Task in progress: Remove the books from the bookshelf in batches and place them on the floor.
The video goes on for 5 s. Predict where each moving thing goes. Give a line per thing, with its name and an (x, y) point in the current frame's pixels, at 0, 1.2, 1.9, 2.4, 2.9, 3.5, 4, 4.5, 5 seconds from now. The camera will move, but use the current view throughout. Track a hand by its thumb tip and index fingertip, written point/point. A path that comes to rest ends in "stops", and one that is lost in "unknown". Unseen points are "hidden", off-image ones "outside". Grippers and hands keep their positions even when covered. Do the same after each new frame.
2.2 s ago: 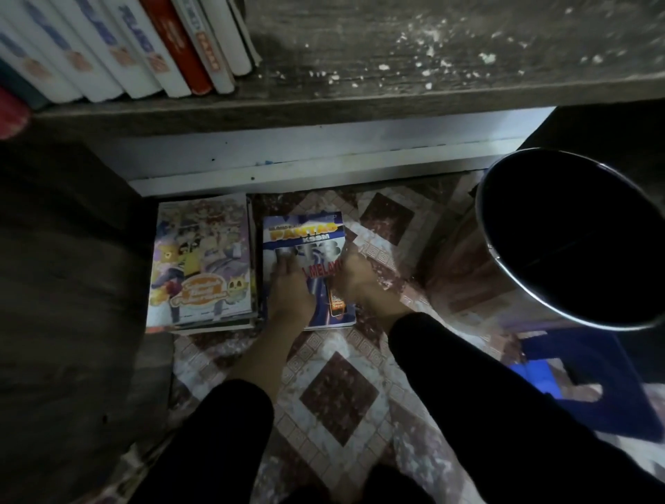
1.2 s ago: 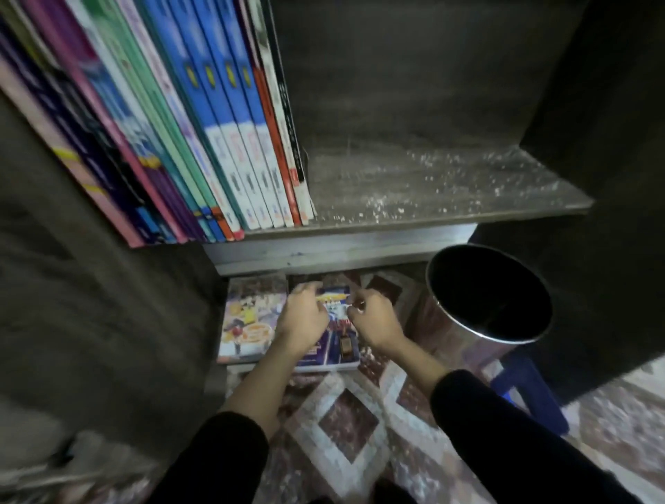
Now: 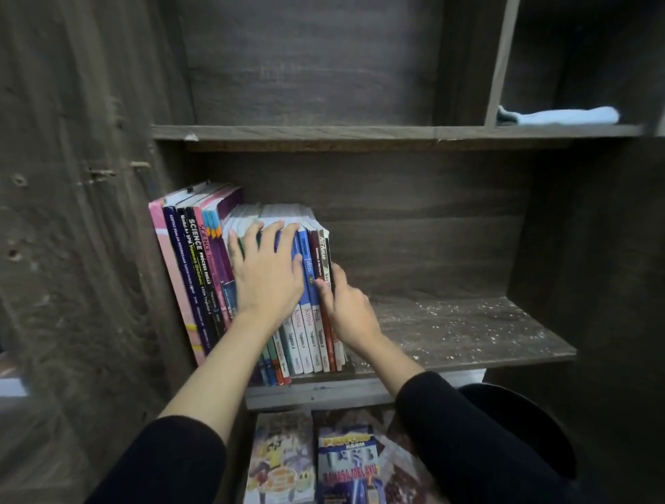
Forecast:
black Hot Tips book stack: (325, 291) (329, 280) (359, 252) (370, 274) (414, 336) (380, 481) outside (377, 489) (362, 466)
left hand: (298, 252)/(290, 222) (307, 257)/(286, 227) (387, 265)/(345, 234) (386, 263)/(372, 256) (424, 309)/(351, 265) (336, 498)/(341, 483) (345, 496)/(319, 471) (339, 486)/(337, 482) (338, 473)/(337, 473)
right hand: (317, 275)/(327, 260) (322, 316)/(338, 292) (368, 311)/(384, 280) (382, 352)/(406, 298) (447, 380)/(472, 293) outside/(409, 487) outside (387, 500)/(390, 493) (391, 471)/(386, 462)

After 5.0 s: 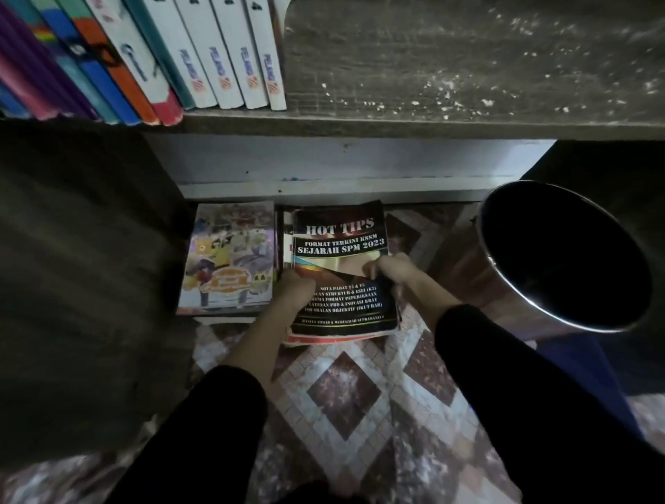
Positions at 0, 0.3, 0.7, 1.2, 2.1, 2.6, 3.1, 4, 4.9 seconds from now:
black Hot Tips book stack: (340, 272) (337, 272) (330, 272) (318, 294) stops
blue Fokus Fizik book stack: (231, 50) (231, 50) (231, 50) (231, 50) (231, 50) (231, 50) (231, 50) outside outside
left hand: (308, 279)/(307, 277) (303, 302)/(299, 291) (304, 309)/(302, 282) (297, 250)/(311, 232) unknown
right hand: (376, 280)/(372, 271) (372, 282)/(370, 268) (359, 273)/(381, 256) (357, 239)/(358, 225) unknown

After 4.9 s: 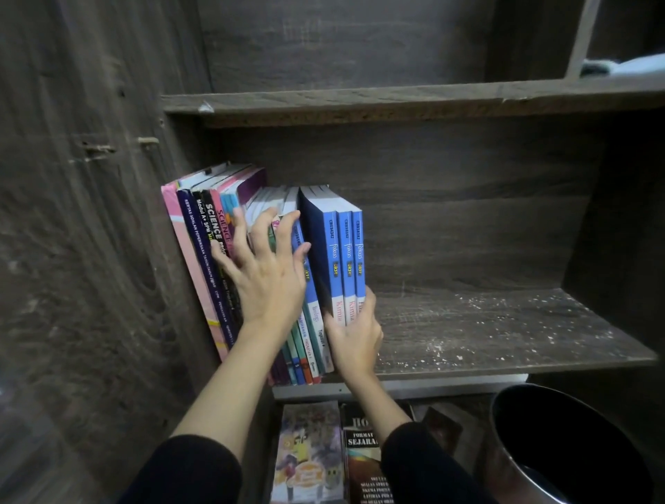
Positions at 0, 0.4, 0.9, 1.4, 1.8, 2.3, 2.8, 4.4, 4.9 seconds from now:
blue Fokus Fizik book stack: (343, 283) (340, 286) (339, 297) (346, 302) (342, 299) (371, 263) (346, 432) outside outside
left hand: (300, 243)/(286, 216) (296, 244)/(284, 217) (392, 290)/(306, 262) (350, 292)/(292, 273) (337, 293)/(312, 271) (354, 287)/(312, 229) (296, 425)/(278, 401) unknown
right hand: (328, 309)/(359, 284) (333, 320)/(359, 294) (347, 346)/(364, 314) (391, 317)/(391, 270) (375, 287)/(361, 287) (424, 257)/(402, 245) (422, 344)/(396, 319) outside outside

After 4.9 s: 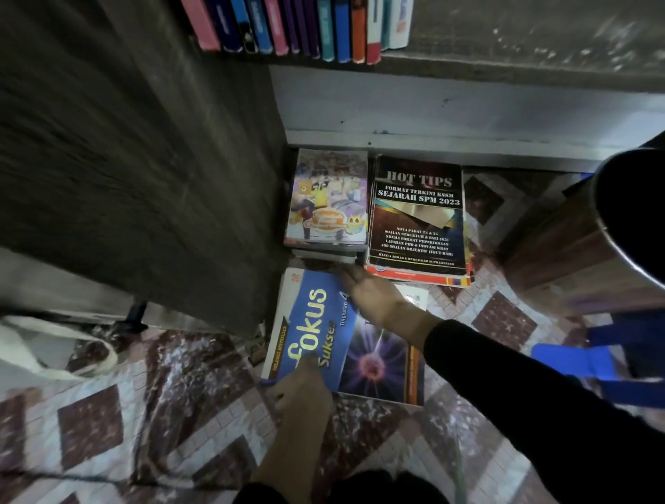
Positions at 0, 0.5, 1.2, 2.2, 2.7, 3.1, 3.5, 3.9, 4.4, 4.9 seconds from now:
blue Fokus Fizik book stack: (348, 336) (365, 322) stops
blue Fokus Biologi book stack: (389, 26) (389, 26) (389, 26) outside outside outside outside outside outside hidden
right hand: (352, 287)/(336, 257) (403, 254)/(395, 236) unknown

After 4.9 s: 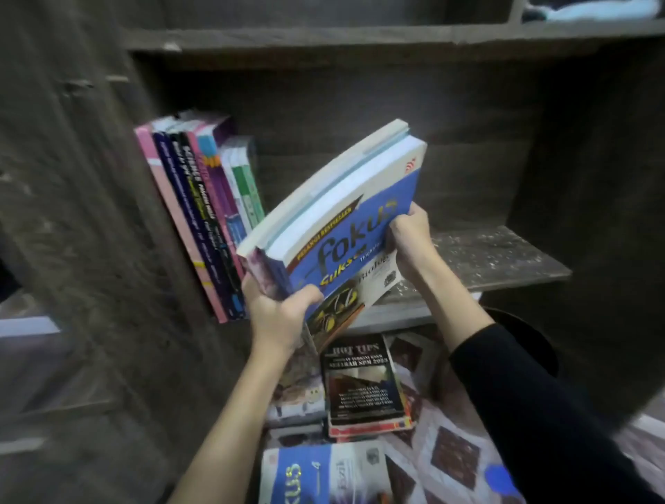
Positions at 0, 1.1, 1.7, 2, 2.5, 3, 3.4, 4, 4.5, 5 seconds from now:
blue Fokus Biologi book stack: (341, 244) (506, 453) (473, 447) (473, 445) (400, 469) stops
green OMG book stack: (245, 187) (245, 187) (245, 187) (245, 187) (245, 187) (245, 187) (245, 187) (245, 187) (269, 223) (277, 243)
left hand: (325, 288)/(296, 263) outside/(448, 503) (419, 484)/(387, 462) (427, 490)/(389, 458) (435, 452)/(432, 447) (342, 333)/(348, 320) (230, 227)/(230, 183) (215, 190)/(224, 156) (214, 185)/(220, 154) (251, 189)/(238, 171)
right hand: (394, 233)/(378, 214) (521, 498)/(524, 499) (475, 479)/(488, 489) (479, 491)/(491, 488) (476, 451)/(475, 443) (411, 332)/(403, 326) (309, 251)/(315, 239) (246, 221)/(266, 196) (263, 259)/(289, 215) (278, 284)/(294, 242)

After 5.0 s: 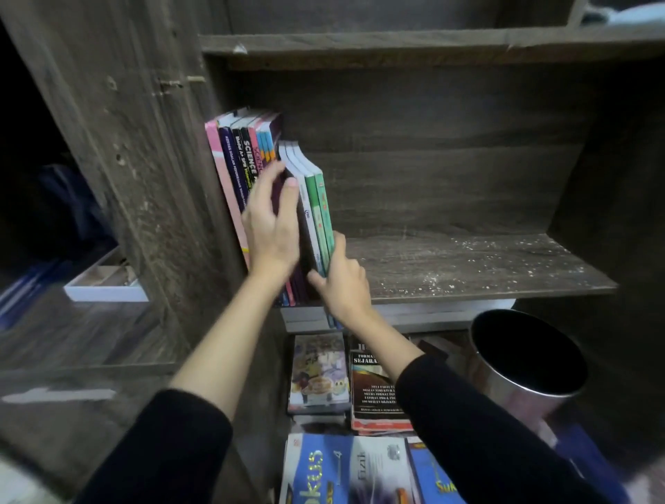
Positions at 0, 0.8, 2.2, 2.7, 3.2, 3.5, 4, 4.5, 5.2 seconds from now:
green OMG book stack: (317, 231) (303, 230) (500, 458) outside outside outside (475, 502) (475, 502) hidden
left hand: (298, 178)/(284, 162) (293, 247)/(256, 218) (447, 423)/(445, 396) (437, 464)/(425, 447) (416, 458)/(416, 447) (418, 447)/(412, 443) (390, 351)/(386, 355) (293, 256)/(295, 246) (253, 189)/(237, 124)
right hand: (313, 270)/(329, 232) (334, 213)/(349, 173) (548, 448)/(550, 442) (520, 480)/(524, 487) (504, 472)/(514, 484) (513, 484)/(515, 467) (451, 358)/(445, 352) (375, 297)/(372, 289) (268, 205)/(291, 183)

